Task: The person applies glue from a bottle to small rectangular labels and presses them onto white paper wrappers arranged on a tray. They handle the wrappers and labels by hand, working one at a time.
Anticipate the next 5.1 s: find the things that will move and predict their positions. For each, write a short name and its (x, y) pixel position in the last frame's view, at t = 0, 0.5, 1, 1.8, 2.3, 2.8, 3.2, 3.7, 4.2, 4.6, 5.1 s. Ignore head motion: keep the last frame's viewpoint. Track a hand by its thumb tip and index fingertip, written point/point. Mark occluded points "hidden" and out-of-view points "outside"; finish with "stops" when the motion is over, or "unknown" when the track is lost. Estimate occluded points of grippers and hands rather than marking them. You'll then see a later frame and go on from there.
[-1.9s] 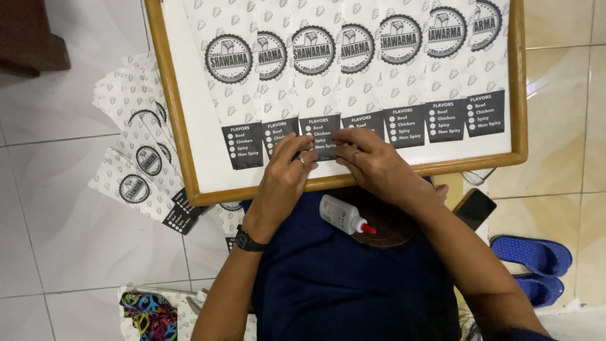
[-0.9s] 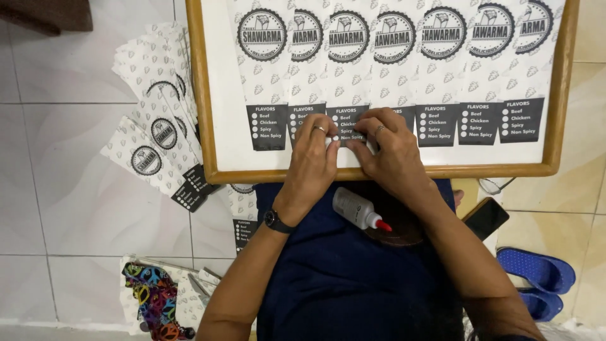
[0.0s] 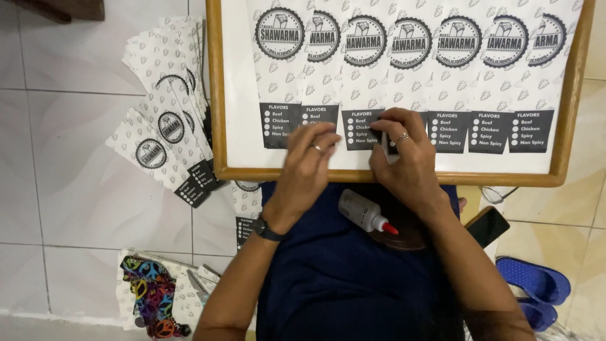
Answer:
shawarma paper wrapper: (279, 60) (279, 60) (279, 60) (279, 60) (279, 60) (269, 64) (269, 69) stops
left hand: (333, 146)/(340, 137) (311, 153)/(310, 146) (311, 143)/(305, 148) (325, 141)/(308, 140) (278, 148)/(276, 142) (261, 152)/(264, 141) (262, 157)/(263, 152) (261, 154)/(263, 153) (263, 144)/(258, 151) (261, 144)/(255, 144) (261, 142)/(248, 130)
right hand: (380, 141)/(374, 126) (333, 148)/(333, 145) (333, 139)/(337, 144) (338, 143)/(333, 135) (335, 141)/(322, 133) (273, 147)/(269, 143) (279, 153)/(280, 149) (281, 144)/(285, 149) (280, 140)/(285, 148) (277, 143)/(279, 138) (285, 144)/(283, 138)

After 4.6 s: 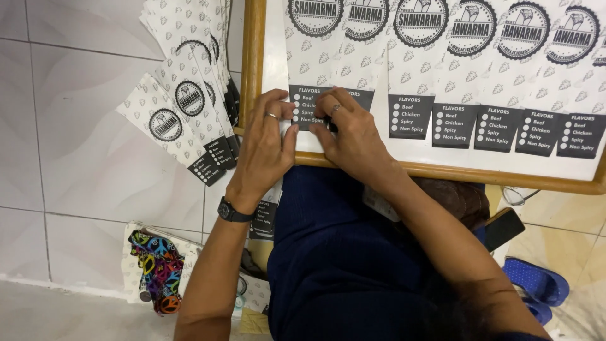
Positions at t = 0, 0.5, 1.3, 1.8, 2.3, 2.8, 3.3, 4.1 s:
white glue bottle with red tip: (382, 205) (382, 205) (382, 205) (382, 205) (382, 205) (393, 201) (376, 207) (381, 207)
left hand: (297, 123)/(292, 123) (298, 121)/(284, 107) (291, 119)/(283, 104) (285, 123)/(291, 110) (329, 140)/(327, 134) (451, 211)/(452, 212) (435, 204)/(418, 193) (424, 198)/(418, 200)
right hand: (313, 123)/(318, 118) (320, 126)/(321, 119) (325, 126)/(322, 119) (320, 127)/(320, 116) (374, 136)/(381, 108) (458, 214)/(466, 199) (439, 210)/(447, 208) (438, 208)/(447, 205)

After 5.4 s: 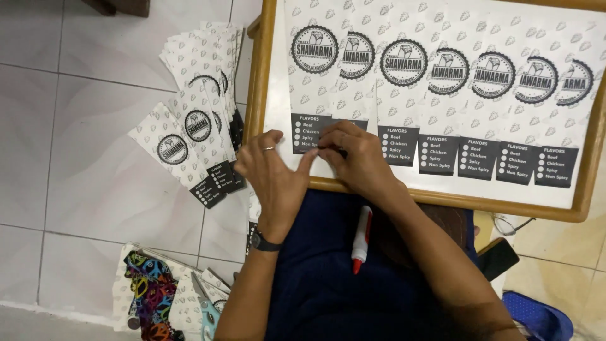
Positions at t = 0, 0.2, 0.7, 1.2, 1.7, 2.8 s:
left hand: (313, 154)/(281, 137) (307, 148)/(278, 135) (299, 147)/(272, 131) (395, 211)/(388, 205) (412, 235)/(412, 217) (340, 156)/(313, 154)
right hand: (320, 150)/(320, 145) (324, 150)/(322, 146) (325, 151)/(322, 147) (396, 174)/(398, 165) (425, 241)/(437, 227) (346, 152)/(349, 147)

